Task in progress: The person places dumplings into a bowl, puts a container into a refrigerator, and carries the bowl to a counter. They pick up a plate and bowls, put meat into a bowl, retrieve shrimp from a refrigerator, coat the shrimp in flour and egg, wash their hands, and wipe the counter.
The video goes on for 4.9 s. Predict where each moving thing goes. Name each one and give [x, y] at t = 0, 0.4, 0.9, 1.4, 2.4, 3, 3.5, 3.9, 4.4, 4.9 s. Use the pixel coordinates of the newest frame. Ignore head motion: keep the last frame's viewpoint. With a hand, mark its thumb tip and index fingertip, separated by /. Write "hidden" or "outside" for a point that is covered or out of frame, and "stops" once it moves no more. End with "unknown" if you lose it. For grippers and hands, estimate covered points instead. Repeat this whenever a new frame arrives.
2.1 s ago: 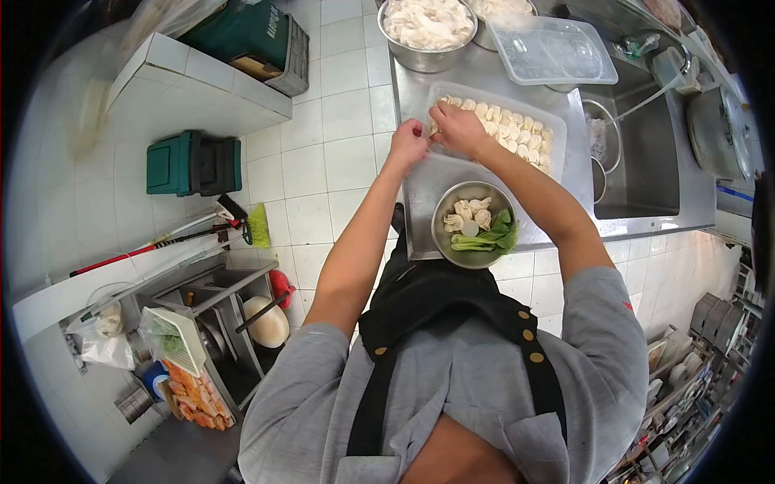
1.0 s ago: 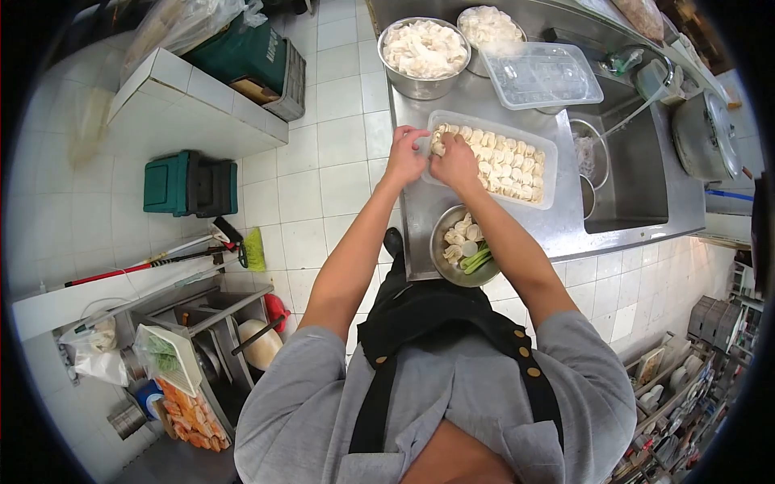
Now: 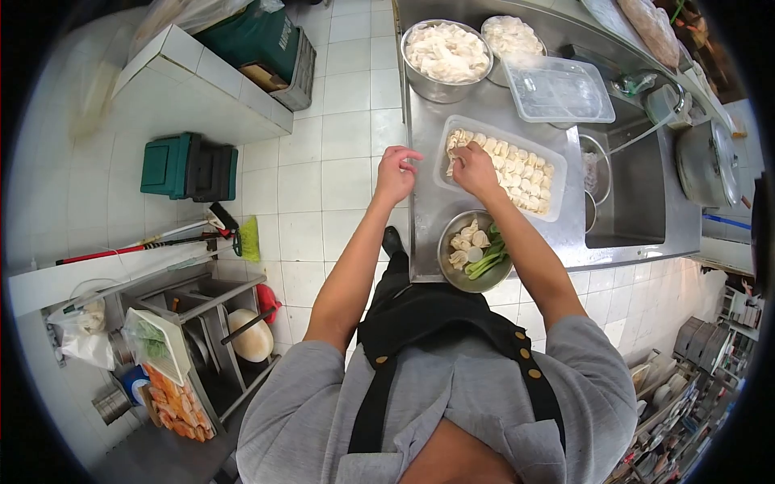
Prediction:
clump of raw dumplings: [455, 162] [458, 160] [460, 159] [455, 163] [446, 162] [440, 149] [436, 198] [428, 210] [424, 209] [470, 219]
left hand: [406, 171]/[421, 154] [422, 165]/[434, 150] [456, 172]/[452, 154] [456, 172]/[449, 153] [450, 166]/[446, 154] [449, 151]/[448, 144] [438, 178]/[443, 177] [426, 190]/[436, 188] [417, 194]/[427, 190] [475, 217]/[481, 205]
right hand: [458, 158]/[455, 147] [458, 161]/[460, 148] [459, 166]/[462, 153] [469, 163]/[465, 152] [459, 163]/[456, 156] [460, 156]/[453, 140] [454, 196]/[448, 182] [455, 152]/[453, 144] [455, 148]/[451, 146] [498, 222]/[501, 198]

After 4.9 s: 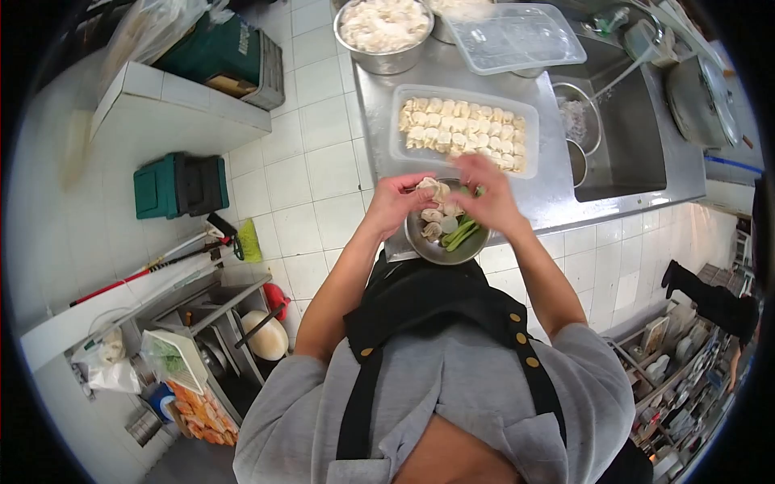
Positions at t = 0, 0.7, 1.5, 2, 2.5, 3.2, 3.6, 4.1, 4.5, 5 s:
clear plastic dumpling container: [464, 131] [464, 131] [468, 136] [443, 134] [281, 415] [274, 454] [260, 476] hidden hidden hidden
clear plastic lid: [515, 38] [497, 69] [467, 127] [446, 116] [279, 414] [272, 456] [259, 483] hidden hidden hidden
clump of raw dumplings: [432, 190] [451, 221] [451, 221] hidden hidden hidden hidden hidden hidden hidden
left hand: [431, 187]/[437, 173] [408, 189]/[405, 171] [395, 132]/[386, 131] [349, 176]/[342, 153] [275, 446]/[273, 445] outside outside outside unknown
right hand: [456, 189]/[454, 163] [538, 103]/[543, 97] [531, 134]/[537, 138] [555, 121]/[558, 107] [289, 394]/[280, 386] [274, 452]/[270, 445] [267, 481]/[262, 472] [275, 465]/[270, 467] unknown

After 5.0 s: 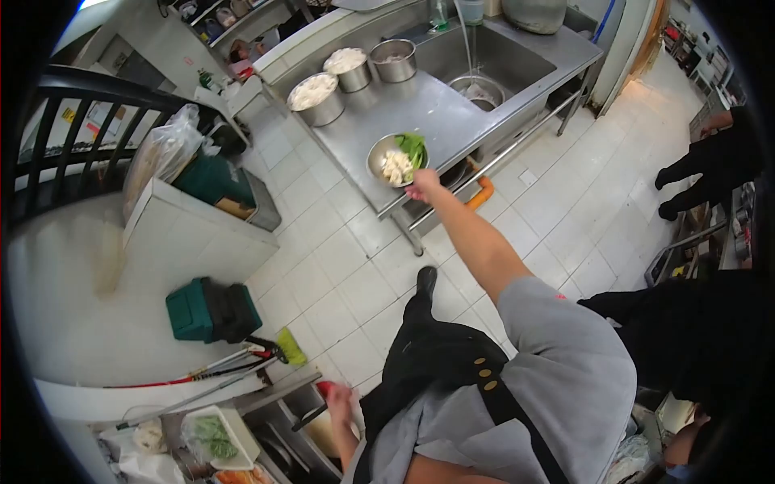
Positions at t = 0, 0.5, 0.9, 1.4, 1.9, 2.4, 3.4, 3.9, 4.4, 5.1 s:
steel bowl with dumplings and leafy greens: [398, 160] [551, 120] [651, 183] [667, 109] [673, 89] [680, 64] [692, 75] [705, 74] [714, 76] hidden
faucet handle: hidden outside outside [428, 2] hidden hidden hidden hidden hidden hidden
left hand: [345, 384]/[346, 382] [443, 35]/[445, 36] [454, 4]/[455, 6] [453, 14]/[441, 18] [572, 75]/[569, 85] [634, 62]/[631, 67] [665, 57]/[664, 59] [677, 59]/[675, 59] [686, 45]/[686, 45] unknown
right hand: [413, 170]/[409, 172] [568, 145]/[565, 142] [651, 207]/[651, 205] [670, 125]/[669, 124] [678, 102]/[676, 102] [683, 72]/[681, 72] [693, 80]/[693, 81] [706, 79]/[706, 80] [715, 81]/[715, 82] unknown

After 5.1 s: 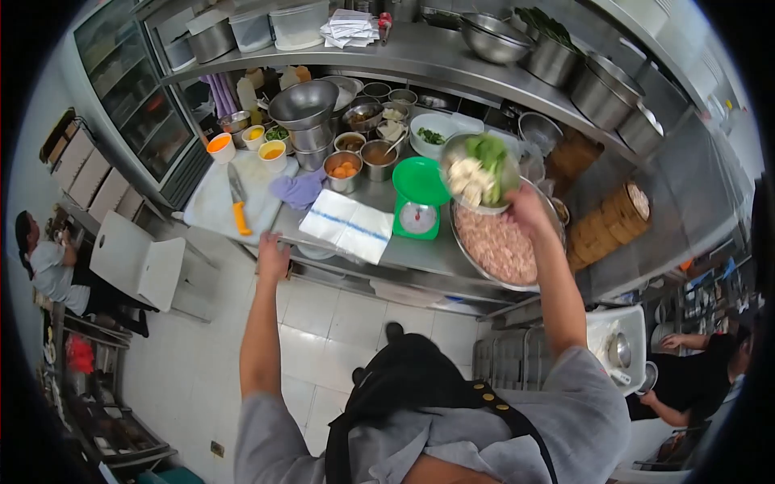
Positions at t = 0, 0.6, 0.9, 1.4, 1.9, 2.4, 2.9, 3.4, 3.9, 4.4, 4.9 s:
steel bowl with dumplings and leafy greens: [480, 171] [402, 96] [405, 95] [402, 87] stops
purple cloth: [299, 188] [304, 181] [260, 217] [329, 274] [334, 241] [315, 283] [328, 283] [300, 174] [274, 248] [281, 195] [287, 200]
left hand: [285, 245]/[278, 230] [288, 186]/[286, 179] [241, 218]/[244, 209] [275, 284]/[291, 266] [335, 265]/[314, 239] [312, 293]/[300, 277] [320, 291]/[309, 275] [301, 181]/[300, 169] [276, 241]/[272, 239] [286, 210]/[287, 199] [273, 225]/[267, 215]
right hand: [506, 192]/[501, 182] [414, 90]/[409, 92] [416, 93]/[412, 96] [269, 238]/[252, 245] [335, 229]/[330, 223] [457, 166]/[461, 163] [483, 150]/[484, 149] [488, 138]/[485, 134] [438, 295]/[432, 285] [397, 358]/[396, 351] [388, 342]/[389, 343]

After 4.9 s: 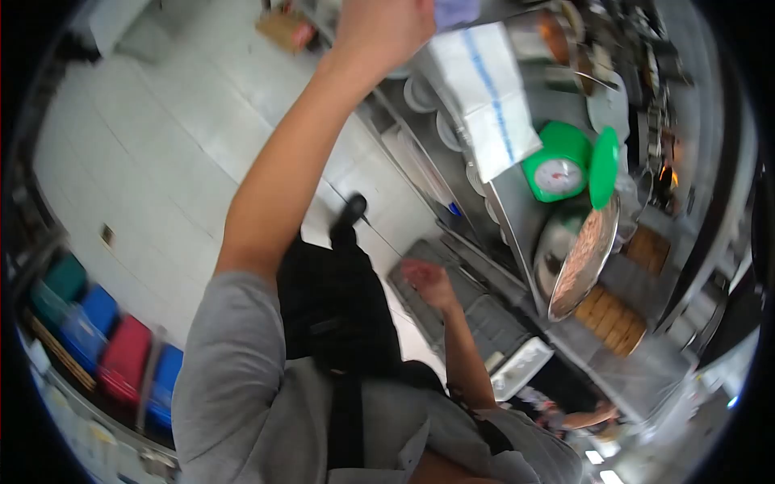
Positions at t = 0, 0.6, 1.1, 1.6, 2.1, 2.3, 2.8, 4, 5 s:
white plate: hidden [455, 124] [441, 140] [358, 213] [454, 47] outside outside stops
large white bowl: hidden [522, 138] [536, 136] [513, 167] [479, 210] [472, 227] [468, 252] [487, 276] [504, 295]
left hand: [435, 14]/outside [445, 133]/[437, 132] [427, 148]/[424, 139] [331, 223]/[328, 210] [408, 56]/[396, 29] outside unknown
right hand: [409, 268]/[405, 265] [515, 192]/[532, 194] [517, 137]/[526, 137] [510, 164]/[519, 166] [467, 227]/[476, 230] [452, 256]/[464, 256] [447, 278]/[456, 279] [444, 289]/[454, 300] [456, 313]/[461, 325]

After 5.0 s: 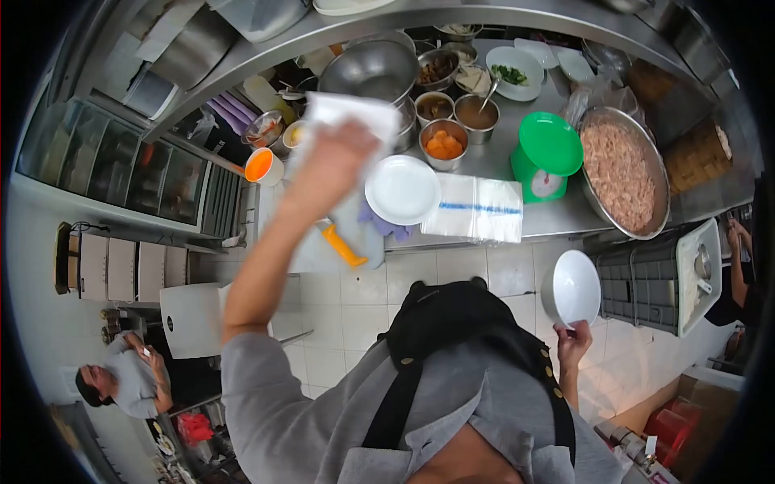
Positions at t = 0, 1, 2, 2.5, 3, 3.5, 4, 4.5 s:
white plate: [402, 190] [386, 202] [492, 226] hidden hidden hidden hidden hidden
large white bowl: [573, 289] [408, 171] [509, 201] [561, 177] [552, 207] [558, 184] [556, 146] [546, 146]
white paper napkin: [351, 125] [382, 209] hidden hidden hidden hidden hidden hidden
left hand: [348, 156]/[370, 137] [364, 192]/[360, 190] [460, 231]/[449, 220] [539, 206]/[527, 188] [535, 240]/[526, 227] [543, 213]/[531, 201] [551, 184]/[534, 166] [540, 184]/[524, 165]
right hand: [559, 322]/[568, 325] [419, 215]/[430, 207] [546, 187]/[534, 183] [589, 87]/[578, 83] [514, 73]/[510, 72] [568, 80]/[563, 76] [545, 69]/[541, 63] [572, 63]/[568, 55]

